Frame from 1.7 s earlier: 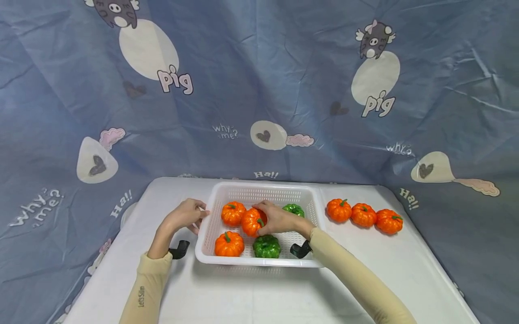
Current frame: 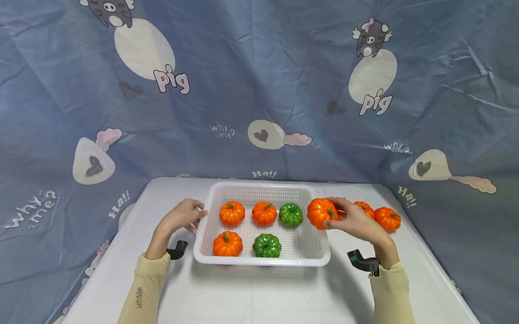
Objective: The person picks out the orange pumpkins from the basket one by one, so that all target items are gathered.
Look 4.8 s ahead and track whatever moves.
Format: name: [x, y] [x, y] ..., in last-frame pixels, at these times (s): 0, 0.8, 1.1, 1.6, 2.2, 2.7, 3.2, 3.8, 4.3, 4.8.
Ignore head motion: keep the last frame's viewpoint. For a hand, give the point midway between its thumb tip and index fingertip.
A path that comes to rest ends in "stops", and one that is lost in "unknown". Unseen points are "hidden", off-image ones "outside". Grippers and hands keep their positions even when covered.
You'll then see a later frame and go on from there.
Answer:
orange toy pumpkin: [322, 213] [341, 224] [343, 227] stops
right hand: [318, 211] [337, 222] [339, 226] [339, 228] [342, 219] [337, 205] [315, 204] [283, 201] [267, 200] [262, 204]

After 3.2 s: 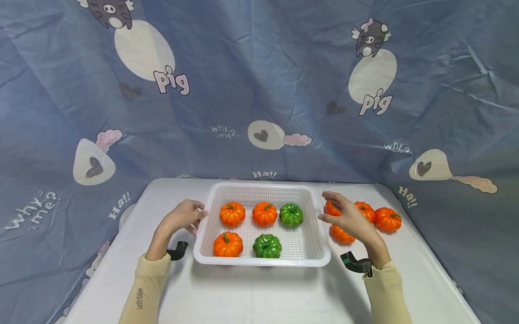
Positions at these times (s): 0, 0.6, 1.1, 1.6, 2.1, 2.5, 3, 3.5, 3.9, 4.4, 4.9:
orange toy pumpkin: [264, 214] [264, 214] [264, 214] [264, 214] [264, 215] [262, 216] [262, 218] [262, 218] [267, 214] [290, 216] [327, 217]
right hand: [315, 205] [283, 201] [267, 200] [262, 205] [259, 210] [258, 213] [257, 214] [257, 214] [264, 211] [288, 212] [326, 215]

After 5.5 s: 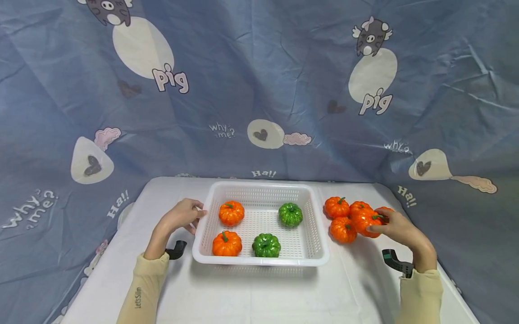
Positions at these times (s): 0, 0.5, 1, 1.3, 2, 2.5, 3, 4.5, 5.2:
orange toy pumpkin: [367, 222] [372, 229] [371, 233] stops
right hand: [362, 222] [368, 227] [366, 231] [367, 230] [362, 216] [338, 206] [298, 209] [225, 239] [223, 241]

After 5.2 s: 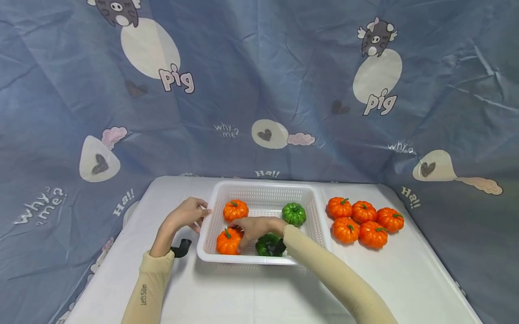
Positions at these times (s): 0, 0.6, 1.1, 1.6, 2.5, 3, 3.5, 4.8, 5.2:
orange toy pumpkin: [230, 242] [240, 229] [266, 219] [313, 216] [391, 242] [405, 250] [399, 245] stops
right hand: [227, 240] [237, 227] [264, 216] [311, 214] [392, 242] [405, 246] [398, 242] [287, 203] [254, 202]

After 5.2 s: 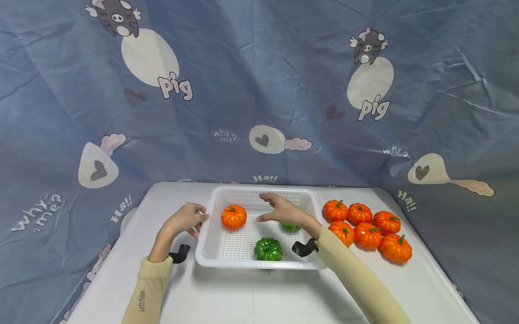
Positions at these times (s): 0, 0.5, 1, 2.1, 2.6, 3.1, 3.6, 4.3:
orange toy pumpkin: [234, 217] [234, 217] [233, 218] [239, 214] [245, 216] [272, 217] [316, 222] hidden
right hand: [252, 207] [236, 211] [231, 216] [235, 213] [243, 214] [270, 215] [316, 220] unknown

